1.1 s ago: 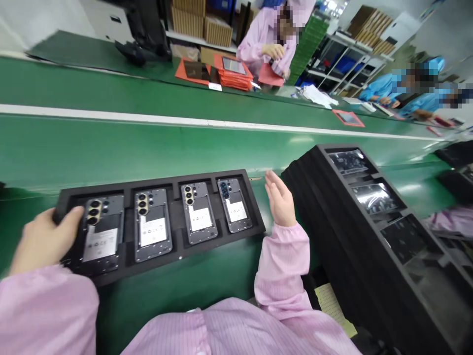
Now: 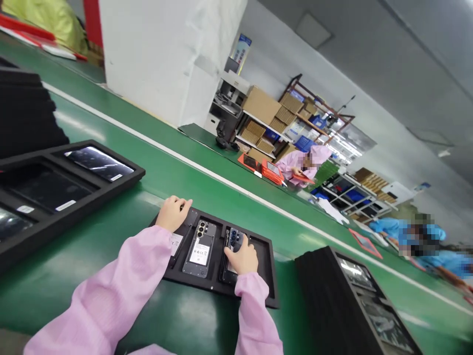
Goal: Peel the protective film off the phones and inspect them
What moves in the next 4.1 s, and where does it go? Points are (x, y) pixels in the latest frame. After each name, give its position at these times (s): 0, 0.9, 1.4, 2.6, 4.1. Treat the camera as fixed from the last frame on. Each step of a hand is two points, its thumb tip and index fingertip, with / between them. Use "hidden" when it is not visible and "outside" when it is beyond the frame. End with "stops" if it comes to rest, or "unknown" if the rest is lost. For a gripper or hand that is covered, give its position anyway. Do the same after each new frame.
phone with gold camera rings: (180, 235) (163, 237) (162, 230) (237, 245) (233, 268)
phone with gold camera rings: (200, 248) hidden hidden (231, 248) (225, 273)
phone with gold camera rings: (229, 268) (193, 261) (191, 253) (246, 248) (244, 271)
phone with blue camera rings: (235, 253) (201, 248) (199, 241) (245, 250) (242, 274)
left hand: (189, 202)/(187, 209) (179, 206)/(200, 213) (182, 197)/(190, 202) (247, 210)/(241, 209) (230, 300)/(240, 303)
right hand: (227, 250)/(244, 236) (191, 240)/(214, 220) (192, 239)/(214, 216) (227, 247)/(243, 216) unknown

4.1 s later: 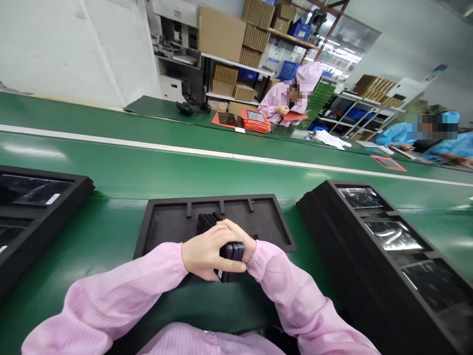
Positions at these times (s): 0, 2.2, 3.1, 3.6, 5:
phone with gold camera rings: (214, 247) (204, 231) (206, 239) (206, 244) (205, 239)
phone with gold camera rings: (220, 247) (209, 230) (211, 238) (211, 243) (211, 238)
phone with gold camera rings: (226, 246) (214, 230) (216, 237) (216, 242) (216, 237)
phone with blue camera rings: (232, 245) (219, 229) (221, 237) (221, 241) (220, 236)
left hand: (227, 272)/(237, 273) (218, 254)/(216, 208) (218, 257)/(214, 210) (217, 262)/(213, 213) (216, 256)/(214, 211)

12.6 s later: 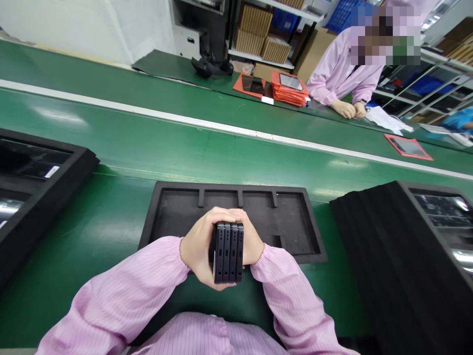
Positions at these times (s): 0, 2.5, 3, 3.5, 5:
phone with gold camera rings: (220, 252) (220, 249) (220, 249) (220, 252) (214, 236)
phone with gold camera rings: (226, 252) (226, 249) (227, 249) (227, 252) (222, 235)
phone with gold camera rings: (233, 252) (233, 249) (234, 249) (234, 252) (228, 234)
phone with blue camera rings: (239, 252) (240, 249) (240, 249) (241, 252) (235, 233)
left hand: (235, 285)/(237, 223) (235, 280)/(239, 220) (236, 280)/(239, 220) (236, 282)/(240, 223) (228, 264)/(232, 268)

